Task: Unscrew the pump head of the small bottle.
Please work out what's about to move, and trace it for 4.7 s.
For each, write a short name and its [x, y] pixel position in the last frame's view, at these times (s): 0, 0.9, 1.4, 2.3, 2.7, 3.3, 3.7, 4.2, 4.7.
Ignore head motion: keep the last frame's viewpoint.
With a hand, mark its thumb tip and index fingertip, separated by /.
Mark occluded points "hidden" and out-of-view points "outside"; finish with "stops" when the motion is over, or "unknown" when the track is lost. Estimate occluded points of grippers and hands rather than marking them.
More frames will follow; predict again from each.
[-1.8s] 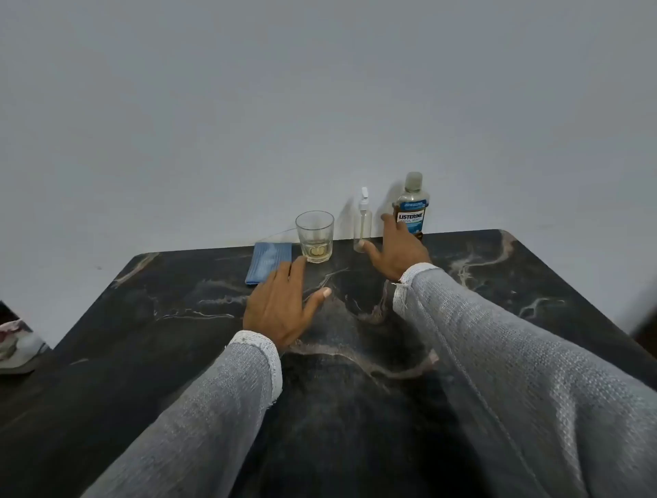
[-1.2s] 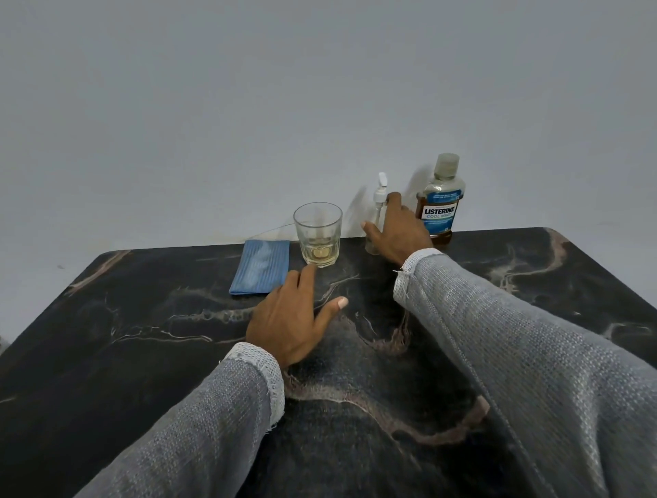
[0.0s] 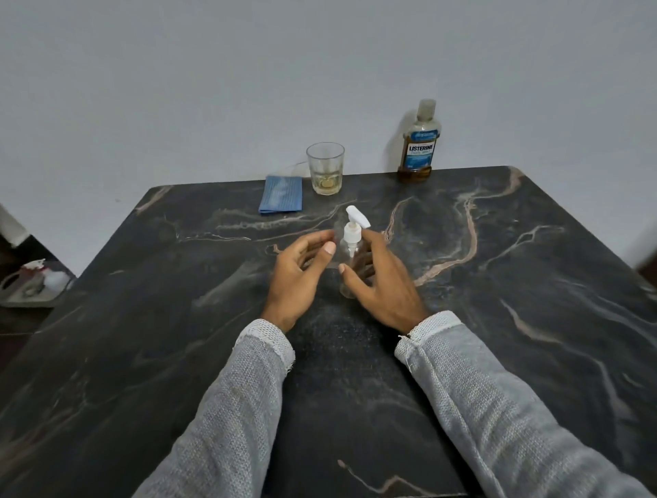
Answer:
left hand: [331, 247]/[334, 231] [365, 240]/[360, 223] [353, 240]/[354, 223] [349, 238]/[349, 226] [350, 239]/[349, 225] [339, 235]/[355, 223] [340, 236]/[356, 223] [343, 238]/[353, 224] [349, 242]/[351, 227]
right hand: [341, 265]/[354, 229] [338, 271]/[346, 245] stops

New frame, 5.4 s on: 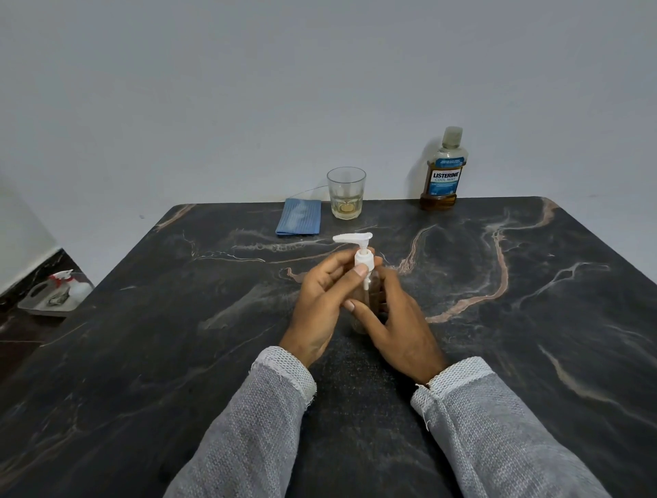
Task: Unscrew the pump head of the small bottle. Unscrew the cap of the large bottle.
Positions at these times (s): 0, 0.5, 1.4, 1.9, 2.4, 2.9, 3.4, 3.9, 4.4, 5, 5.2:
white pump head with tube: [364, 257] [350, 232] [314, 266] [320, 271] stops
large Listerine bottle: [445, 177] [445, 177] [445, 177] [445, 177] [445, 177] [445, 177] [445, 177] [441, 177] [469, 221] [475, 322] [466, 333]
translucent bottle cap: [453, 137] [453, 137] [453, 137] [453, 137] [453, 137] [453, 137] [453, 137] [454, 137] [494, 167] [516, 261] [502, 274]
left hand: [365, 267]/[372, 249] [363, 243]/[346, 227] [330, 277]/[312, 277] [333, 277]/[308, 268] [335, 279]/[309, 270] [359, 236]/[348, 212] [387, 224]/[379, 195] [382, 223]/[375, 196] [343, 262]/[337, 232] [358, 374]/[350, 336] [416, 390]/[392, 333]
right hand: [348, 302]/[360, 274] [349, 300]/[361, 275] [349, 300]/[362, 276] [347, 302]/[364, 278] [348, 305]/[366, 274] [419, 244]/[426, 236] [430, 167]/[467, 143] [425, 166]/[455, 147] [447, 206]/[484, 180] [448, 313]/[503, 259] [436, 324]/[493, 266]

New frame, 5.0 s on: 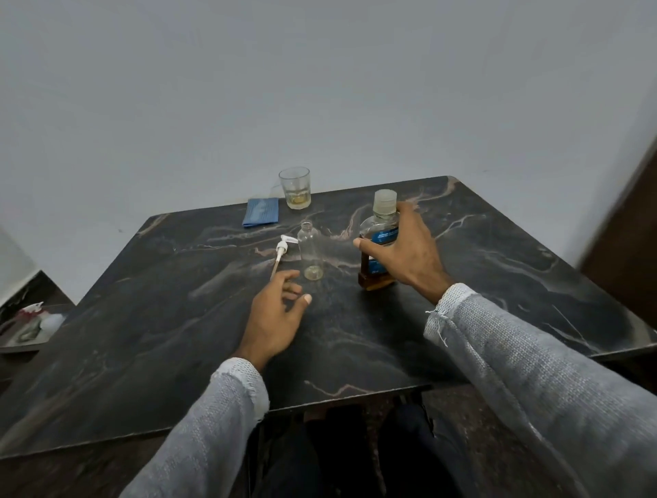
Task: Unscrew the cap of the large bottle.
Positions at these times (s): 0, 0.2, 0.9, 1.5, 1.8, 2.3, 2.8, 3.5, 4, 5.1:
translucent bottle cap: [385, 201] [377, 209] [377, 203] [369, 192] [372, 201] [365, 190] [377, 198] [369, 204] [377, 203] [376, 202]
left hand: [308, 297]/[300, 273] [345, 298]/[328, 267] [385, 275]/[373, 255] [383, 274]/[377, 252] [383, 273]/[373, 258] [381, 273]/[377, 253] stops
right hand: [356, 242]/[388, 207] [348, 249]/[382, 211] [344, 184]/[366, 173] [342, 198]/[344, 199] [341, 190]/[359, 179] [333, 192]/[344, 199] [344, 188]/[360, 184] [338, 209]/[352, 222] [350, 207]/[373, 203] [357, 211]/[378, 185]

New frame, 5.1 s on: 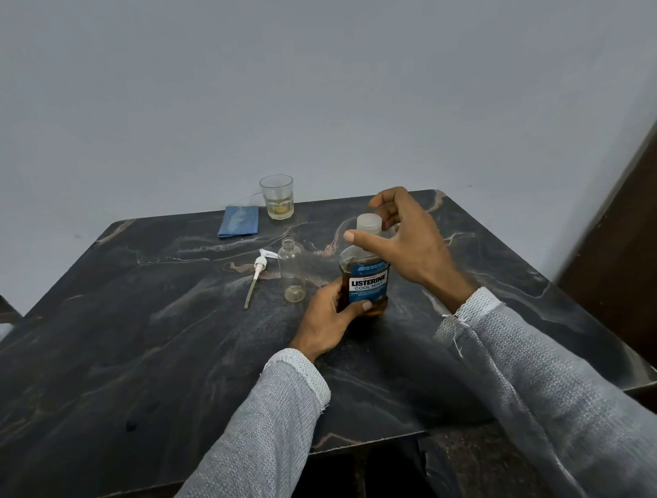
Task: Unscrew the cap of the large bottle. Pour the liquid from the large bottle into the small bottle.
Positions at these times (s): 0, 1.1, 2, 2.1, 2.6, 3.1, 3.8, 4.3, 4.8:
large Listerine bottle: [364, 279] [365, 279] [365, 276] [365, 276] [364, 275] [364, 276] [364, 278] [361, 270] [352, 253]
translucent bottle cap: [369, 224] [372, 219] [438, 245] [438, 251] [443, 267] stops
left hand: [370, 302]/[365, 277] [369, 302]/[367, 276] [369, 303]/[365, 279] [370, 303]/[366, 279] [369, 304]/[365, 279] [371, 304]/[364, 277] [311, 305]/[310, 288] [292, 266]/[270, 243] [305, 273]/[286, 250]
right hand: [346, 233]/[370, 204] [358, 225]/[371, 203] [428, 243]/[442, 236] [430, 253]/[442, 248] [439, 262]/[449, 257] [420, 274]/[434, 256] [352, 284]/[368, 254] [347, 276]/[365, 245] [339, 263]/[354, 229]

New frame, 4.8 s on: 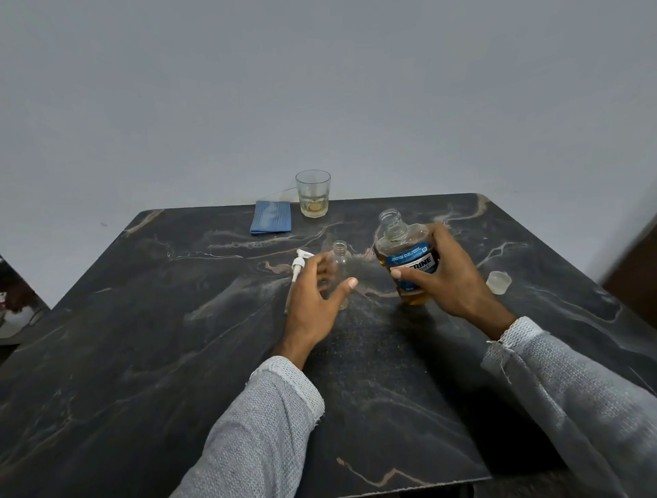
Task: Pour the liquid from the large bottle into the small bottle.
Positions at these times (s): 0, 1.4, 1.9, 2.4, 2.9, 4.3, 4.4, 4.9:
large Listerine bottle: [409, 261] [388, 242] [387, 239] [388, 237] [386, 234] [387, 227] stops
right hand: [394, 271]/[412, 235] [384, 263]/[386, 221] [386, 261]/[386, 219] [385, 259]/[385, 216] [385, 255]/[383, 212] [387, 248]/[384, 205] [388, 246]/[385, 204] [390, 243]/[386, 201]

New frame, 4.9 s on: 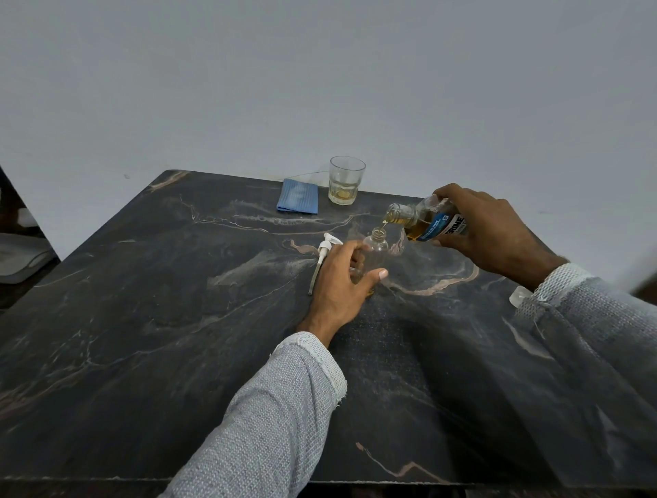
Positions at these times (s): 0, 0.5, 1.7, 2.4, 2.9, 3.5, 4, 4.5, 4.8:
right hand: [432, 240]/[434, 197] [433, 239]/[436, 195] [437, 236]/[437, 192] [439, 237]/[438, 192] [439, 234]/[439, 191] stops

